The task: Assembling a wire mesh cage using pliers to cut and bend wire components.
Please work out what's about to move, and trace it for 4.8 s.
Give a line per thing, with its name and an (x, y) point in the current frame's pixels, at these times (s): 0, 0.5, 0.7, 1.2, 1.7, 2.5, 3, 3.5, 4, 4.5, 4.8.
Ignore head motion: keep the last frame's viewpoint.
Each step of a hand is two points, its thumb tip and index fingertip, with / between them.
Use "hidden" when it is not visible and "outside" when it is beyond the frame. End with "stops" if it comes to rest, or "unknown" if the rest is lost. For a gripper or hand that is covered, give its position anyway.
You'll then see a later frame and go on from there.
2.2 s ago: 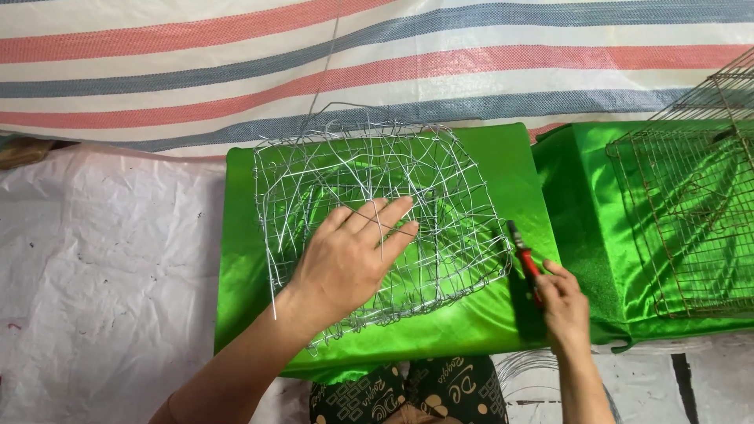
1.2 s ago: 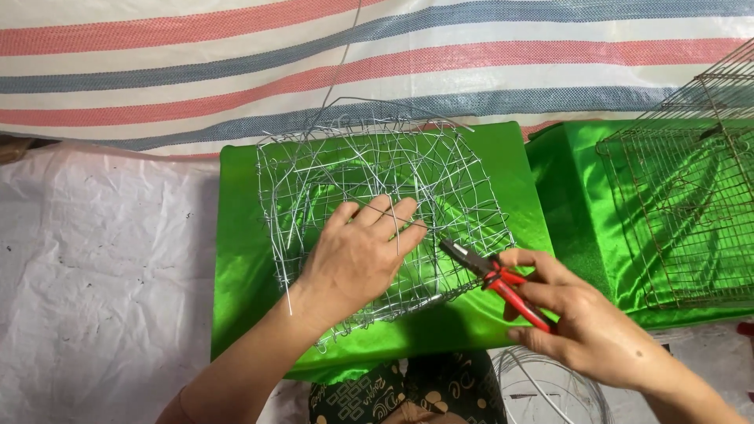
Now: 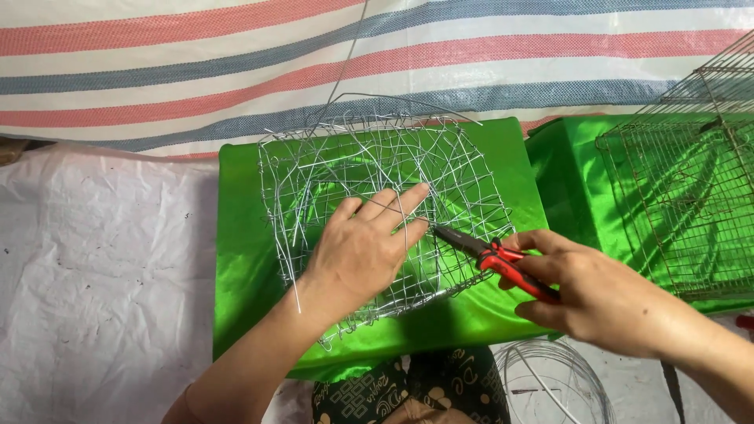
red-handled pliers: (497, 258) (490, 234) (495, 236) (489, 235) (486, 228) (484, 237) (536, 240) (554, 221) (496, 257) (502, 263) (502, 263)
silver wire mesh cage: (382, 218) (378, 215) (379, 216) (378, 215) (377, 215) (380, 215) (387, 212) (394, 219) (408, 220) (391, 219) (387, 218)
left hand: (405, 245)/(426, 224) (401, 237)/(424, 219) (402, 235)/(427, 213) (403, 240)/(415, 228) (401, 238)/(414, 230) (403, 241)/(419, 219) (409, 244)/(421, 219) (402, 240)/(421, 219) (404, 240)/(415, 229) (395, 291)/(391, 253) (395, 294)/(395, 256)
right hand: (523, 314)/(512, 297) (522, 283)/(500, 267) (523, 286)/(505, 273) (523, 284)/(524, 277) (524, 274)/(539, 265) (512, 282)/(505, 265) (557, 297)/(549, 274) (543, 259)/(550, 249) (490, 279)/(504, 271) (474, 227)/(479, 207) (472, 220)/(471, 207)

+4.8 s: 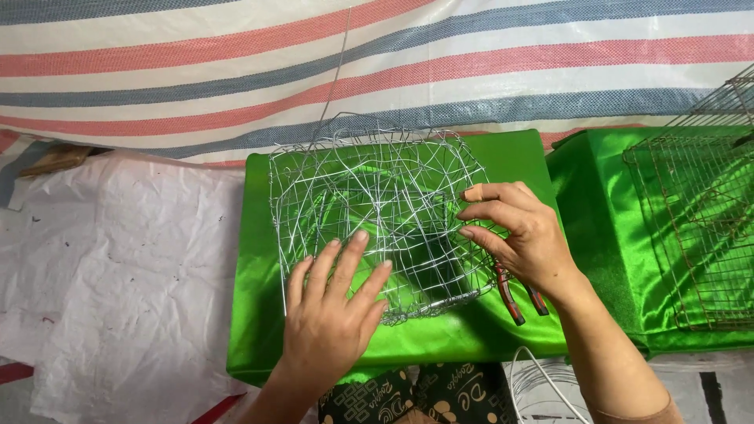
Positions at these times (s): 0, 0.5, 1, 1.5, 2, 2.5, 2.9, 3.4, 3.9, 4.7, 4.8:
left hand: (385, 300)/(384, 263) (384, 298)/(388, 266) (423, 254)/(429, 231) (438, 211)/(428, 223) (436, 209)/(429, 210) (434, 212)/(435, 209) (443, 215)/(436, 212) (443, 210)/(430, 215) (439, 206)/(425, 217) (421, 210)/(422, 192) (424, 209)/(417, 201)
right hand: (463, 231)/(462, 218) (458, 213)/(460, 207) (445, 208)/(451, 198) (449, 202)/(458, 204) (470, 212)/(476, 193) (457, 215)/(488, 150) (468, 212)/(501, 158) (466, 211)/(498, 164) (467, 213)/(495, 165) (443, 240)/(449, 230) (446, 239)/(450, 229)

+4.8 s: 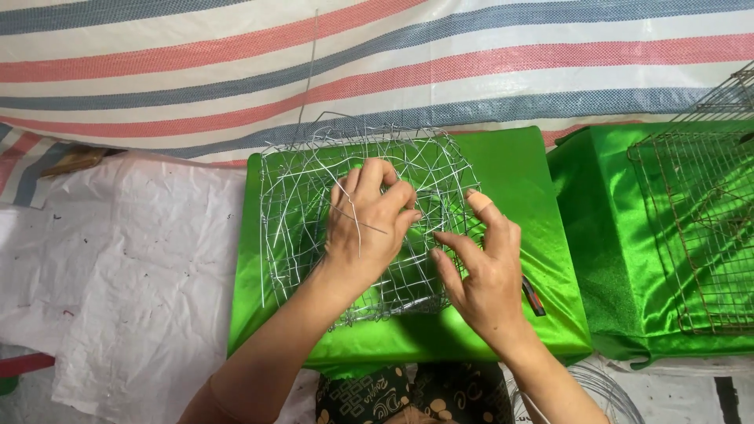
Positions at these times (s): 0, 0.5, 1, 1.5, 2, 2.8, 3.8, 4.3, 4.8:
left hand: (413, 216)/(404, 207) (425, 228)/(423, 227) (421, 232)/(428, 233) (421, 233)/(429, 231) (392, 242)/(407, 218) (343, 303)/(331, 276) (346, 303)/(334, 276) (377, 297)/(353, 256) (382, 291)/(355, 261)
right hand: (433, 246)/(437, 235) (448, 234)/(450, 213) (443, 240)/(442, 222) (433, 243)/(439, 229) (438, 243)/(442, 221) (420, 243)/(417, 229) (414, 256)/(419, 230) (413, 246)/(420, 238) (395, 252)/(399, 248)

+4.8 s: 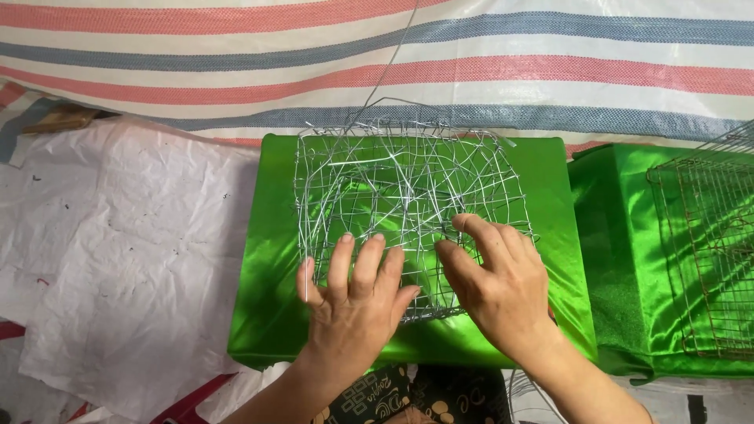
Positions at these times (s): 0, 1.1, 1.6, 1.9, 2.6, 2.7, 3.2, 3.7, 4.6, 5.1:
left hand: (414, 285)/(393, 253) (387, 282)/(390, 251) (381, 278)/(368, 250) (377, 273)/(367, 253) (381, 273)/(374, 244) (381, 272)/(372, 247) (396, 266)/(393, 246) stops
right hand: (439, 248)/(445, 243) (407, 262)/(411, 252) (402, 256)/(414, 256) (403, 260)/(408, 254) (451, 244)/(442, 245) (448, 244)/(443, 244) (429, 266)/(431, 236) (447, 235)/(449, 259) (482, 238)/(476, 227) (483, 236)/(488, 227)

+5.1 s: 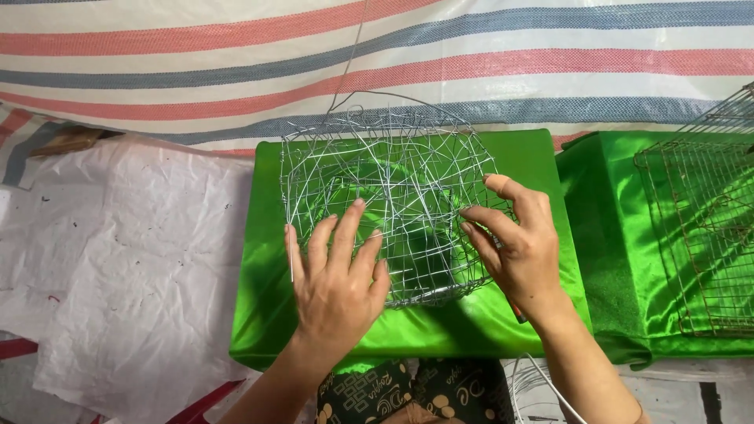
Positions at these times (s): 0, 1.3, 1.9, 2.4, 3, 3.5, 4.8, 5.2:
left hand: (380, 257)/(378, 238) (367, 245)/(363, 248) unknown
right hand: (464, 222)/(467, 212) (435, 222)/(446, 215) (455, 237)/(457, 223) (371, 287)/(371, 248) (371, 282)/(372, 241) (369, 279)/(371, 239) (355, 274)/(366, 239) (357, 274)/(365, 241)

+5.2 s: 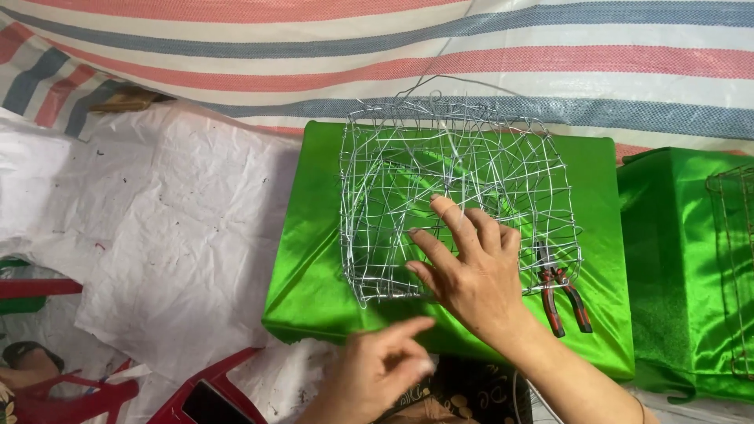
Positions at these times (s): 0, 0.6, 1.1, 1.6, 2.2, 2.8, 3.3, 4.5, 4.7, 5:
left hand: (433, 368)/(424, 303) (429, 361)/(390, 283) (404, 324)/(393, 286) (392, 260)/(390, 256) (407, 309)/(392, 278) (413, 311)/(396, 281) (424, 326)/(399, 276) (405, 309)/(403, 273) (404, 311)/(403, 272) (408, 309)/(409, 272)
right hand: (403, 261)/(416, 229) (405, 261)/(417, 229) (406, 264)/(419, 230) (406, 262)/(421, 232) (407, 260)/(420, 233) (407, 260)/(420, 234) (406, 261)/(419, 233) (422, 257)/(434, 242) (434, 255)/(442, 245) (427, 242)/(433, 231)

